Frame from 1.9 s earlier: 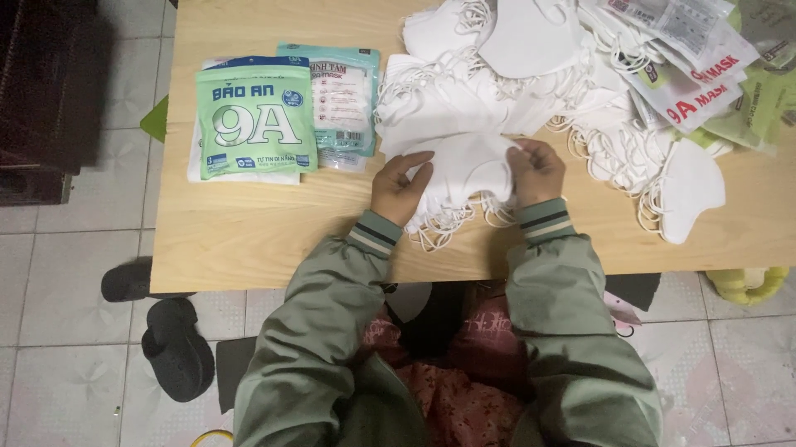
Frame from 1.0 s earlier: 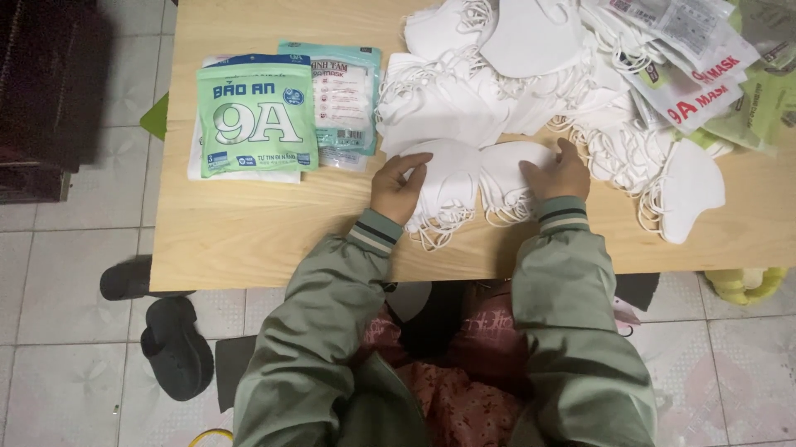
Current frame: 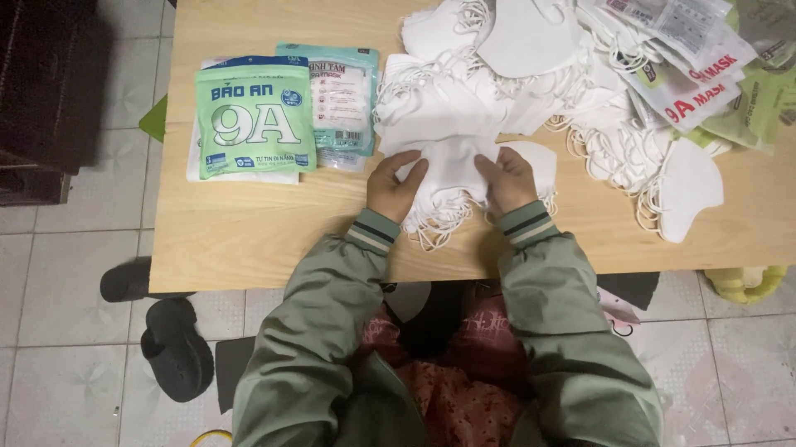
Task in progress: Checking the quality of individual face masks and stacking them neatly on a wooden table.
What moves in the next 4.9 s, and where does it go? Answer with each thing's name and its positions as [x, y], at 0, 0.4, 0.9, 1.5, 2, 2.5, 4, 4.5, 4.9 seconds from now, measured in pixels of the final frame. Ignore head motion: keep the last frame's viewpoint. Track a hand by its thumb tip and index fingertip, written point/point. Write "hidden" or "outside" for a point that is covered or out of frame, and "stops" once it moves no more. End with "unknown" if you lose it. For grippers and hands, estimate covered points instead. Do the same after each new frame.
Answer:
white face mask: [535, 163] [535, 163] [535, 163] [535, 163] [524, 142] [448, 168] hidden hidden hidden
white face mask: hidden hidden hidden hidden hidden [535, 164] [474, 162] [449, 166] [446, 167]
right hand: [482, 160]/[485, 159] [468, 162]/[470, 161] [536, 149]/[559, 137] [532, 164]/[569, 146] [545, 141]/[553, 139] [465, 164]/[479, 148] [514, 143]/[516, 143] [482, 153]/[485, 152] [529, 155]/[551, 143]

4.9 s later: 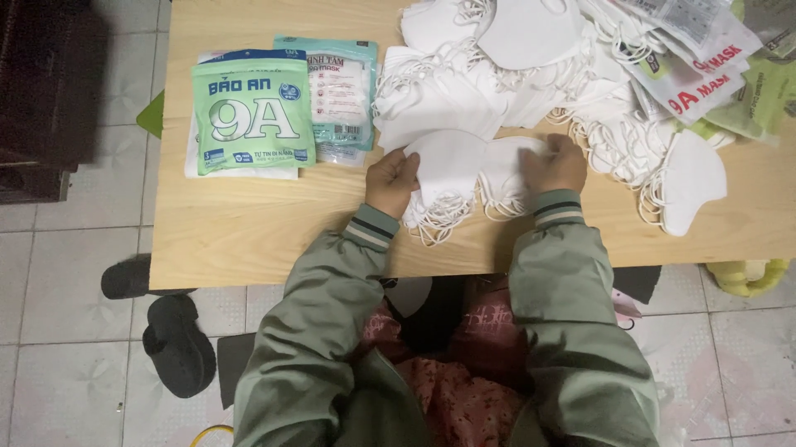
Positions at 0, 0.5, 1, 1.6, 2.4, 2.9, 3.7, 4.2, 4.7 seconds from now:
white face mask: [507, 165] [509, 163] [521, 143] [448, 163] [440, 161] [439, 161] [438, 162] hidden hidden
white face mask: hidden hidden hidden hidden [505, 165] [512, 160] [527, 147] [469, 152] [447, 164]
right hand: [531, 150]/[553, 138] [543, 156]/[554, 143] [574, 133]/[576, 132] [502, 140]/[496, 137] [520, 159]/[550, 138] [566, 135]/[565, 132] [564, 132]/[574, 128] [507, 143]/[508, 144] [482, 150]/[484, 152]

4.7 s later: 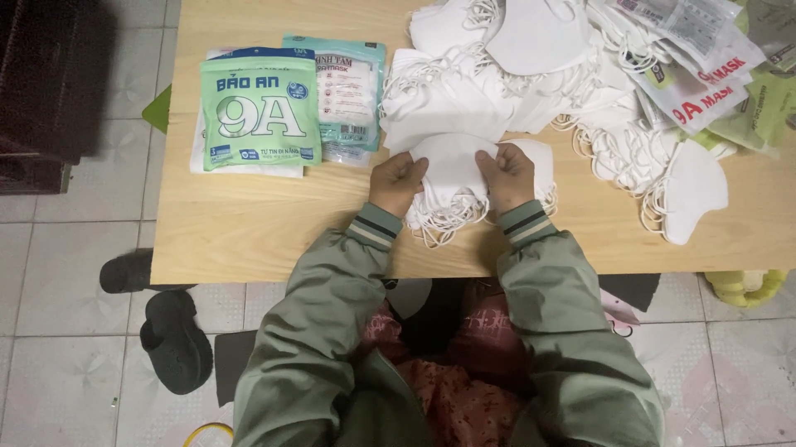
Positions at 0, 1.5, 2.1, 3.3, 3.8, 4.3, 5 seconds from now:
white face mask: [537, 161] [469, 157] [460, 157] [446, 166] [447, 166] [449, 171] [441, 174]
left hand: [424, 162]/[424, 165] [420, 160]/[424, 164] [418, 164]/[422, 166] [415, 155]/[421, 160] [419, 163]/[418, 161] [413, 164]/[411, 159] [412, 169]/[412, 153]
right hand: [486, 154]/[488, 156] [498, 150]/[501, 148] [487, 154]/[490, 140] [464, 169]/[470, 147] [459, 170]/[468, 145] [519, 169]/[559, 150] [522, 165]/[534, 155]

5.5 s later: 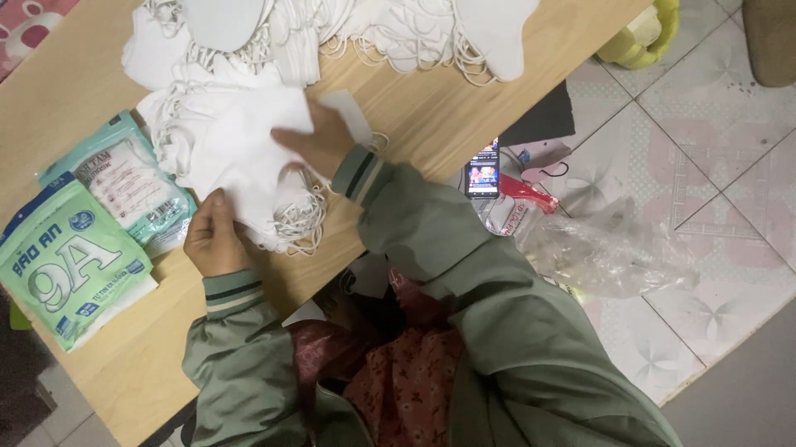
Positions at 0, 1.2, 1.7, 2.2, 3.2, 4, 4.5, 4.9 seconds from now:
white face mask: [255, 139] [258, 188] [254, 189] [236, 188] hidden hidden hidden hidden
white face mask: [350, 115] [350, 115] [350, 115] [350, 115] [246, 154] [246, 187] stops
left hand: [214, 196]/[211, 190] [214, 213]/[219, 216] [215, 206]/[222, 228] [193, 210]/[186, 199] [205, 219]/[208, 210] [202, 212]/[218, 219] [192, 205]/[198, 196] [193, 203]/[196, 193]
right hand: [271, 135]/[276, 119] [331, 125]/[337, 98] [329, 128]/[340, 97] [331, 128]/[342, 94] [264, 144]/[274, 109] [256, 148]/[261, 139] [250, 143]/[256, 140] [324, 127]/[329, 94]

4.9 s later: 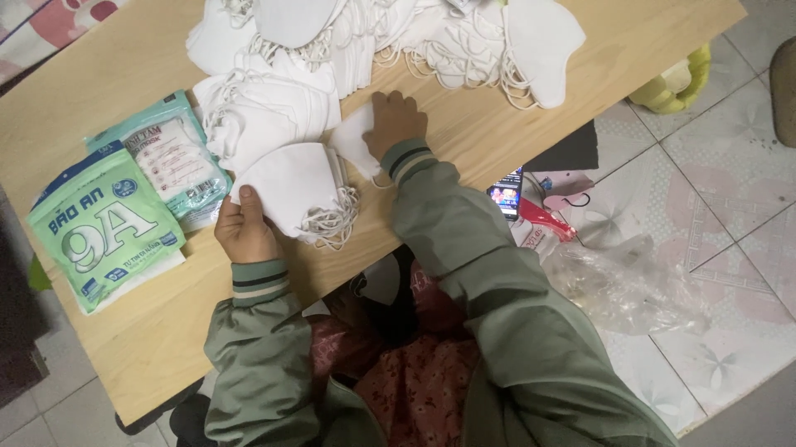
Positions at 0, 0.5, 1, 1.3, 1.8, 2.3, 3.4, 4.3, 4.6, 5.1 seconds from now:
white face mask: [357, 138] [357, 138] [357, 128] [337, 112] [286, 180] [288, 185] [284, 181] [276, 192] hidden hidden
white face mask: hidden hidden hidden hidden [370, 134] [370, 134] [370, 134] [314, 127] [291, 182] [289, 185]
left hand: [240, 188]/[244, 179] [241, 192]/[246, 185] [247, 189]/[260, 191] [249, 190]/[258, 187] [239, 199]/[228, 178] [250, 193]/[246, 179] [250, 189]/[246, 180] [242, 191]/[243, 181] [237, 194]/[246, 179] [251, 191]/[248, 174]
right hand: [368, 133]/[377, 103] [376, 127]/[392, 91] [375, 97]/[376, 90] [364, 96]/[366, 75] [314, 149]/[298, 134] [301, 158]/[286, 142] [378, 120]/[392, 88] [339, 110]/[338, 89] [310, 156]/[306, 134] [302, 163]/[298, 140]

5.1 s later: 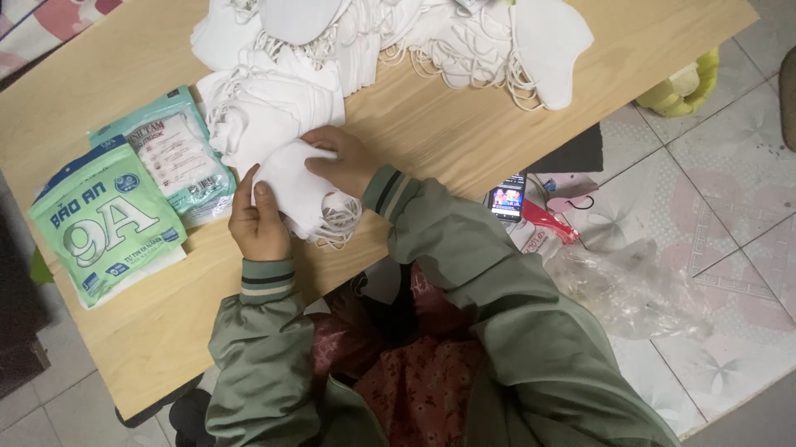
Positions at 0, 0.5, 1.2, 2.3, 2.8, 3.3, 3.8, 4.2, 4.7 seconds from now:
white face mask: [295, 181] [233, 177] [225, 185] [290, 191] [295, 194] [300, 198] [299, 200] hidden hidden
stack of white face masks: hidden [313, 199] [327, 165] [349, 145] [341, 149] [330, 180] stops
white face mask: hidden hidden hidden hidden [358, 134] [354, 137] [327, 143] [312, 189] [301, 190]
left hand: [256, 186]/[253, 169] [189, 203]/[171, 183] [186, 207]/[175, 190] [250, 193]/[243, 173] [259, 196]/[254, 180] [264, 196]/[262, 180] [261, 189]/[261, 175] [262, 188]/[271, 180] [251, 183]/[269, 179]
right hand: [307, 159]/[304, 136] [301, 156]/[304, 126] [315, 219]/[302, 197] [364, 127]/[381, 84] [369, 124]/[388, 91] [372, 112]/[377, 98] [341, 124]/[338, 94] [311, 168]/[302, 146] [311, 159]/[313, 151]

